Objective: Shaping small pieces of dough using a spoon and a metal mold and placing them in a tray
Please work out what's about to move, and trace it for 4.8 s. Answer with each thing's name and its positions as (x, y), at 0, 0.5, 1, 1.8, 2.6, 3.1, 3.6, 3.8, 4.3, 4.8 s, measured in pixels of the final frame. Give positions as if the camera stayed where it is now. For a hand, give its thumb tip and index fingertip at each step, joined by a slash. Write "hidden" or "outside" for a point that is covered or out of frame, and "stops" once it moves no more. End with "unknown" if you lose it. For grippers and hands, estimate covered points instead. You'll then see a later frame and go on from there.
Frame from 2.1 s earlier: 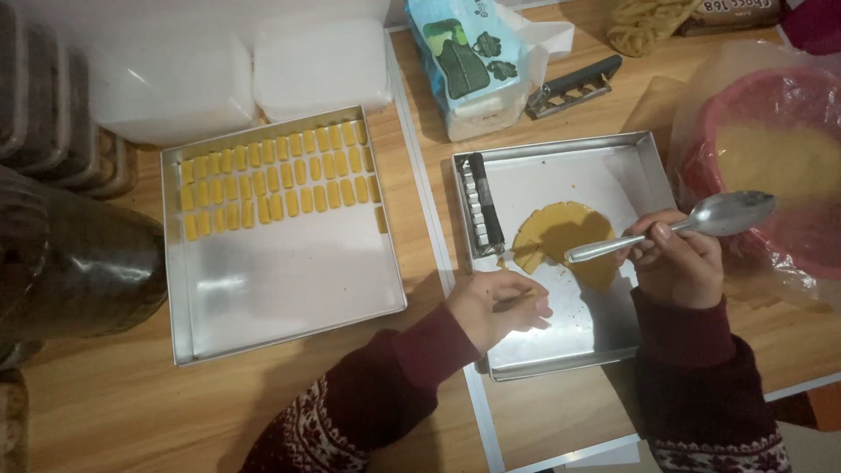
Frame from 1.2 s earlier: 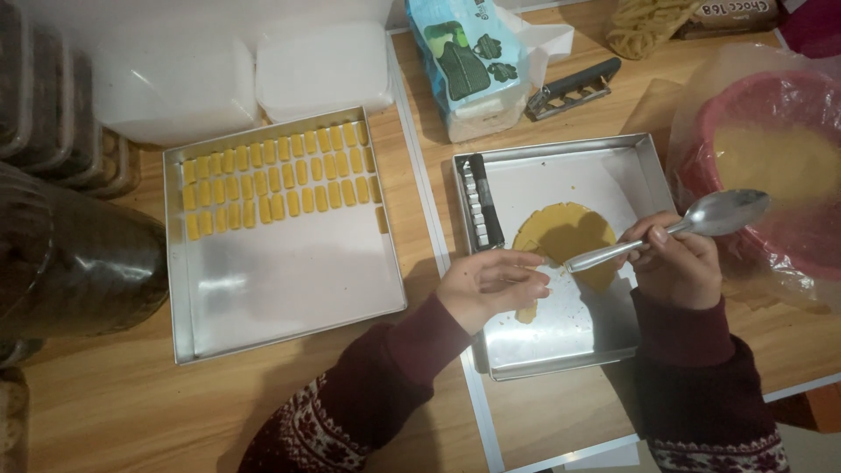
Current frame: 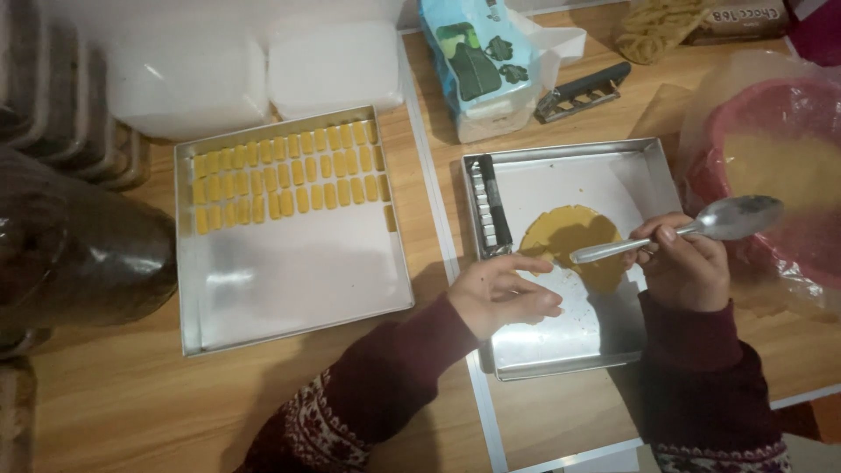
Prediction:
metal spoon: (678, 233) (595, 252) (585, 285) (646, 268) (638, 254) (635, 257) (636, 253) (637, 253) (634, 256) (629, 257)
small rectangular dough piece: (546, 285) (547, 310) (554, 325) hidden (371, 224) (374, 223) (375, 220) stops
left hand: (555, 301)/(554, 272) (552, 300)/(556, 268) (563, 318)/(561, 271) (481, 230)/(484, 199) (377, 214)/(366, 195) (376, 218)/(366, 181) (369, 223)/(359, 204) (385, 234)/(366, 204) (380, 230)/(371, 205) (382, 228)/(375, 206)
right hand: (660, 233)/(645, 235) (599, 312)/(591, 265) (565, 338)/(569, 283) (665, 272)/(617, 263) (663, 251)/(623, 247) (664, 250)/(620, 252) (671, 244)/(622, 251) (667, 246)/(624, 250) (672, 252)/(623, 253) (665, 247)/(622, 257)

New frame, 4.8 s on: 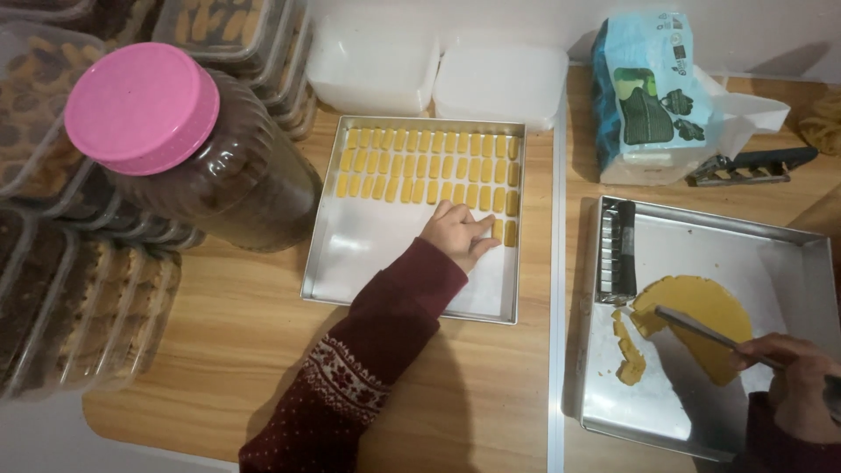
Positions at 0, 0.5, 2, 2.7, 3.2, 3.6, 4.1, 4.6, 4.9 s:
metal spoon: (754, 353) (766, 357) (829, 381) outside outside outside outside (826, 338) outside
left hand: (497, 243)/(495, 220) (497, 243)/(494, 221) (713, 354)/(705, 355) (693, 370)/(669, 368) (675, 365)/(652, 362) (665, 356)/(655, 351) (687, 369)/(658, 362) (687, 375)/(652, 361) (666, 345)/(668, 352)
right hand: (808, 358)/(741, 351) (808, 356)/(752, 350) outside/(796, 376) outside/(825, 342) outside/(817, 334) outside/(811, 337) outside/(797, 322) (790, 332)/(774, 318) (817, 334)/(772, 328)

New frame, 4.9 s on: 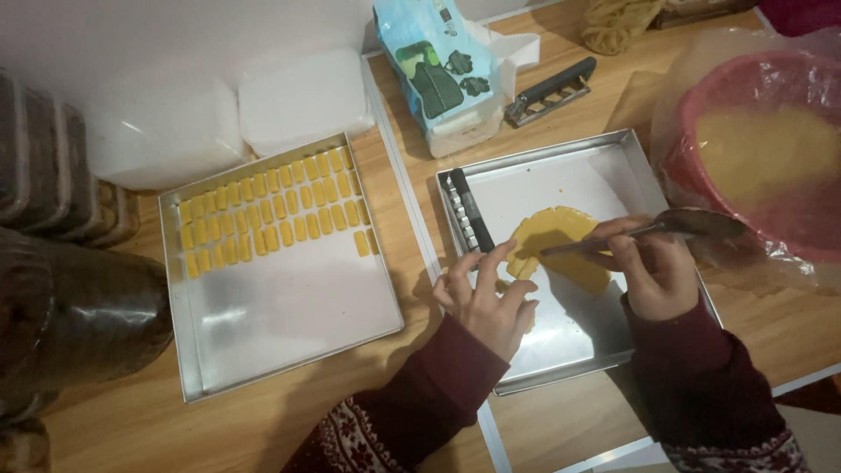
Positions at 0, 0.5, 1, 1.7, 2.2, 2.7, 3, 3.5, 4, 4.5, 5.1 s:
metal spoon: (641, 233) (662, 220) (611, 231) (589, 238) (587, 238) (578, 240) (579, 232) (589, 213) (587, 213) (583, 212) (574, 220)
left hand: (526, 291)/(528, 297) (529, 291)/(530, 285) (524, 287)/(523, 266) (513, 278)/(524, 280) (512, 277)/(526, 280) (513, 281)/(524, 282) (515, 285)/(523, 277) (523, 276)/(522, 258) (526, 280)/(522, 263) (513, 282)/(519, 266) (498, 280)/(516, 259)
right hand: (618, 234)/(593, 240) (605, 231)/(616, 221) (574, 238)/(578, 239) (571, 242)/(565, 248) (569, 241)/(563, 246) (564, 245)/(556, 248) (560, 235)/(557, 244) (563, 223)/(561, 228) (560, 223)/(556, 228) (552, 232)/(546, 236) (540, 241)/(536, 244)

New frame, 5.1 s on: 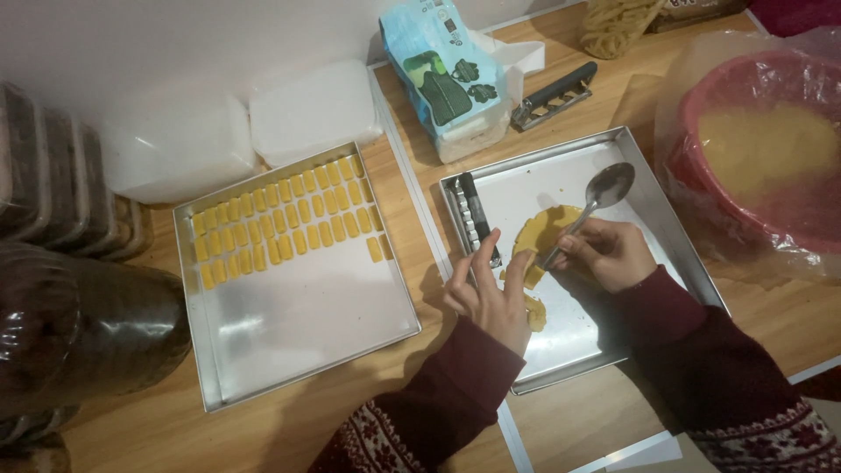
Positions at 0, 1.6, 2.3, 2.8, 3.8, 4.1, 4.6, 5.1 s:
metal spoon: (583, 217) (617, 208) (620, 215) (650, 209) (625, 234) (618, 237) (619, 241) (614, 243)
small rectangular dough piece: (534, 275) (541, 251) (542, 253) (555, 243) (538, 270) (533, 277) stops
left hand: (511, 278)/(529, 256) (602, 469)/(637, 423) outside/(651, 415) (640, 318)/(614, 256) (567, 288)/(551, 263) (564, 285)/(554, 266) (557, 291)/(552, 271) (549, 289)/(550, 271)
right hand: (551, 239)/(547, 242) (588, 226)/(581, 225) (595, 229)/(583, 229) (620, 227)/(604, 220) (592, 255)/(577, 243) (586, 260)/(571, 248) (579, 262)/(568, 250) (572, 269)/(564, 257)

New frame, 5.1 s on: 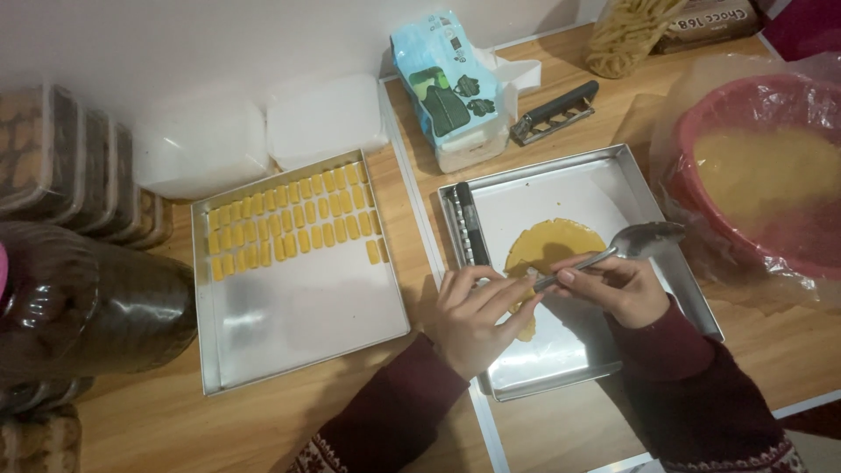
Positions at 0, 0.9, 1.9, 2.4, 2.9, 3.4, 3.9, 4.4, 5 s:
metal spoon: (602, 258) (607, 245) (597, 259) (603, 240) (588, 246) (584, 250) (584, 251) (586, 250) (568, 266)
small rectangular dough piece: (524, 292) (533, 285) (525, 292) (548, 286) (548, 308) (551, 316) (550, 318) (548, 314) (551, 338)
left hand: (534, 299)/(535, 280) (537, 298)/(531, 276) (533, 301)/(530, 281) (542, 311)/(532, 276) (549, 329)/(549, 284) (555, 341)/(556, 294) (553, 346)/(552, 283) (553, 338)/(554, 294) (556, 373)/(565, 317)
right hand: (560, 281)/(553, 269) (576, 264)/(567, 259) (562, 281)/(554, 269) (584, 257)/(571, 258) (572, 265)/(562, 269) (570, 273)/(558, 280) (570, 277)/(560, 283) (571, 274)/(560, 277) (558, 288)/(549, 299)

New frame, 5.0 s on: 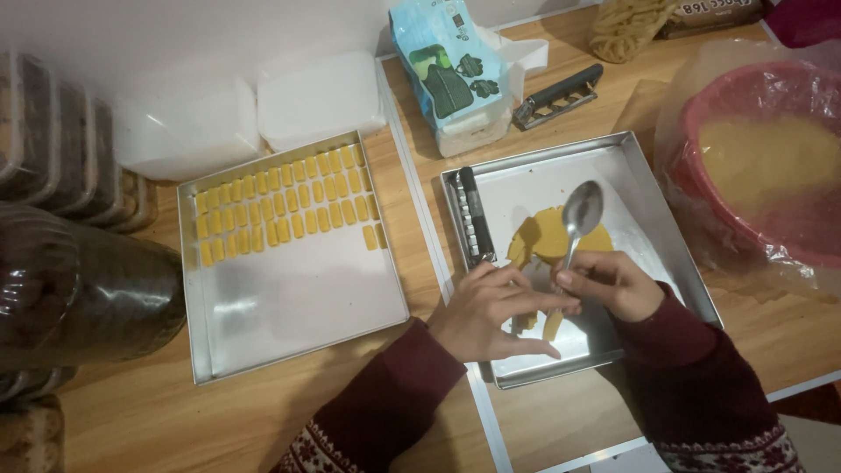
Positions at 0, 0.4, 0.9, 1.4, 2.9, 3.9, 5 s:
metal spoon: (570, 254) (560, 262) (597, 237) (604, 242) (640, 225) (627, 229) (620, 233)
small rectangular dough piece: (552, 326) (550, 336) (540, 288) (528, 280) (475, 239) (345, 242) (350, 243)
left hand: (560, 361)/(570, 305) (556, 374)/(565, 321) (552, 317)/(540, 257) (535, 286)/(538, 268) (493, 255)/(482, 222) (346, 241)/(346, 244) (351, 250)/(343, 244)
right hand: (559, 276)/(550, 286) (552, 287)/(543, 299) (576, 253)/(565, 253) (576, 253)/(566, 254) (609, 231)/(601, 236) (608, 235)/(601, 239) (608, 240)/(600, 239)

